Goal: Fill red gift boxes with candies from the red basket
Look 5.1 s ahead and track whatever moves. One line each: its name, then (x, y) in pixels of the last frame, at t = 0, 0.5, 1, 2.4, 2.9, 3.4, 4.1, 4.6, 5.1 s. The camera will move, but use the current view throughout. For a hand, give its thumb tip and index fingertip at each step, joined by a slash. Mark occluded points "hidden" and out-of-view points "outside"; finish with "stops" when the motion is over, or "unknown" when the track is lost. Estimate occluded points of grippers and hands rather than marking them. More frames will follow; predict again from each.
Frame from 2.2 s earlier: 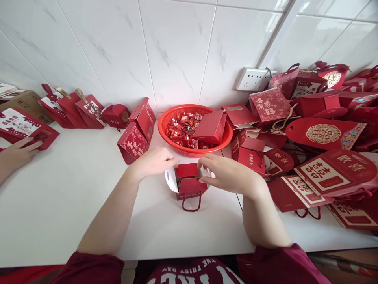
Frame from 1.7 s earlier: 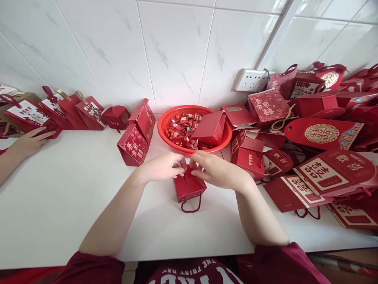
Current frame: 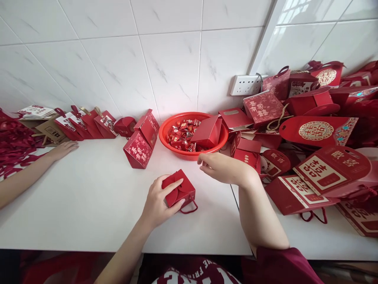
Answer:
red gift box with rope handle and gold emblem: (179, 189) (85, 154) (100, 108) (121, 118) stops
red and white gift box with cartoon couple: hidden hidden hidden (220, 164) (220, 164) (219, 173) (178, 186) (186, 186) (190, 193)
left hand: (182, 198)/(182, 180) (72, 158)/(44, 137) (101, 99)/(87, 97) (126, 99)/(108, 88) (173, 180)/(179, 172) (167, 172)/(173, 168) (172, 163)/(163, 175) (183, 172)/(185, 166) (187, 203)/(190, 187)
right hand: (203, 166)/(201, 168) (173, 188)/(165, 177) (164, 190)/(160, 181) (163, 185)/(160, 178) (188, 181)/(180, 180) (236, 161)/(217, 160) (201, 168)/(201, 172) (191, 180)/(183, 177) (200, 201)/(188, 189)

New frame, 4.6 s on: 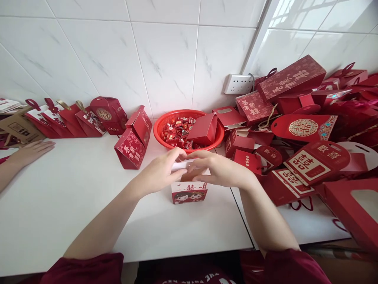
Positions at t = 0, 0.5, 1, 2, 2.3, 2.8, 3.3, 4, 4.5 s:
red and white gift box with cartoon couple: (189, 185) (194, 192) (188, 188) (188, 174) (188, 174) (186, 176) (186, 180) (177, 189) (183, 186)
left hand: (186, 169)/(187, 163) (192, 202)/(195, 184) (181, 198)/(178, 183) (182, 166)/(190, 166) (183, 164)/(186, 171) (175, 165)/(192, 155) (176, 170)/(188, 165) (175, 181)/(196, 174) (184, 179)/(197, 178)
right hand: (195, 178)/(186, 175) (205, 199)/(192, 187) (199, 194)/(183, 175) (194, 165)/(193, 171) (192, 163)/(194, 171) (198, 158)/(190, 158) (199, 165)/(183, 155) (172, 149)/(173, 143) (181, 138)/(181, 140)

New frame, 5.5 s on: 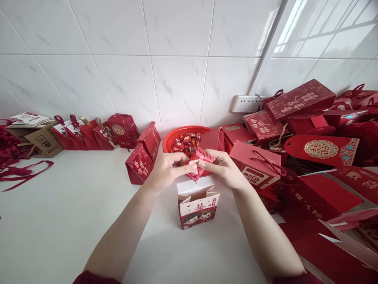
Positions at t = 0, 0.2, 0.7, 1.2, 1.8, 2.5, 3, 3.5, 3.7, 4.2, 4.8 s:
red and white gift box with cartoon couple: (198, 205) (198, 205) (199, 202) (197, 206) (189, 207) (194, 203) (189, 199) (190, 199) (191, 200) (188, 204) (187, 182)
pinkish-red snack packet: (199, 163) (199, 160) (217, 147) (183, 146) hidden hidden hidden hidden hidden hidden hidden
left hand: (196, 166)/(191, 171) (197, 164)/(193, 167) (195, 190)/(191, 189) (190, 195)/(178, 200) (187, 196)/(176, 205) (192, 194)/(183, 204) (187, 191)/(177, 200) (189, 190)/(178, 200) (189, 190)/(178, 200) (184, 190)/(183, 191) (181, 166)/(188, 167)
right hand: (199, 163)/(201, 168) (198, 161)/(203, 165) (219, 150)/(222, 150) (189, 129)/(186, 127) (175, 152)/(176, 149) (173, 156)/(172, 152) (188, 151)/(184, 150) unknown

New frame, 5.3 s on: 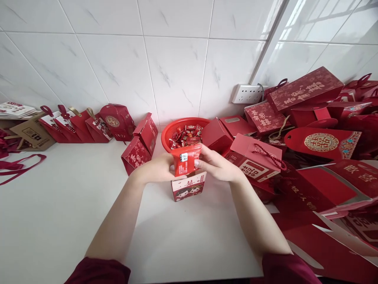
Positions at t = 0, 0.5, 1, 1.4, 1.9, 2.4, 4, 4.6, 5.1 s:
red and white gift box with cartoon couple: (188, 185) (190, 193) (190, 190) (190, 189) (188, 191) (190, 197) (194, 196) (199, 209) (203, 194)
red snack packet with white label: (187, 160) (198, 172) (189, 183) hidden hidden hidden hidden hidden hidden
shiny red snack packet: hidden hidden hidden hidden hidden hidden (217, 147) (220, 180) (207, 177)
left hand: (188, 176)/(189, 170) (184, 192)/(188, 179) (185, 190)/(185, 182) (183, 180)/(181, 190) (183, 186)/(174, 194) (188, 194)/(185, 201) (191, 192)/(199, 186) (202, 195)/(195, 204) (196, 199)/(196, 199)
right hand: (195, 161)/(188, 155) (203, 171)/(203, 172) (195, 182)/(191, 183) (197, 182)/(189, 192) (196, 153)/(189, 159) (186, 150)/(187, 141) (223, 154)/(226, 141) (229, 187)/(216, 178) (224, 177)/(211, 169)

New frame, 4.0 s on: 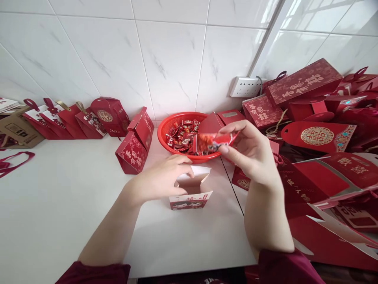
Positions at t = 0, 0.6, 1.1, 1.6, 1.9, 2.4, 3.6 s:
red and white gift box with cartoon couple: (191, 192) (196, 205) (200, 189) (186, 182) (187, 186) (188, 177) (189, 180)
shiny red snack packet: (215, 141) (218, 176) (204, 173) (194, 175) (188, 180) (188, 180) hidden
left hand: (188, 188)/(196, 182) (199, 191)/(193, 200) (194, 195)/(194, 195) (185, 191)/(194, 181) (184, 192)/(188, 185) (185, 186)/(205, 166) (179, 189)/(193, 184)
right hand: (221, 149)/(224, 135) (228, 183)/(215, 174) (223, 173)/(209, 165) (202, 179)/(193, 169) (196, 177)/(186, 177) (197, 174)/(200, 175) (183, 155)/(179, 149)

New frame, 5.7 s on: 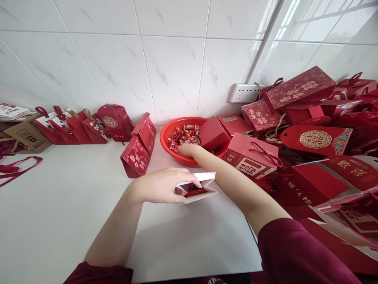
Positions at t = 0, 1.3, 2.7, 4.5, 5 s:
red and white gift box with cartoon couple: (197, 188) (195, 189) (183, 176) (188, 180) (188, 179)
left hand: (189, 200)/(202, 192) (185, 203)/(201, 193) (181, 175)/(191, 168) (186, 178)/(192, 170) (186, 178)/(192, 169)
right hand: (178, 157)/(179, 153) (179, 138)/(181, 134) (187, 189)/(183, 192) unknown

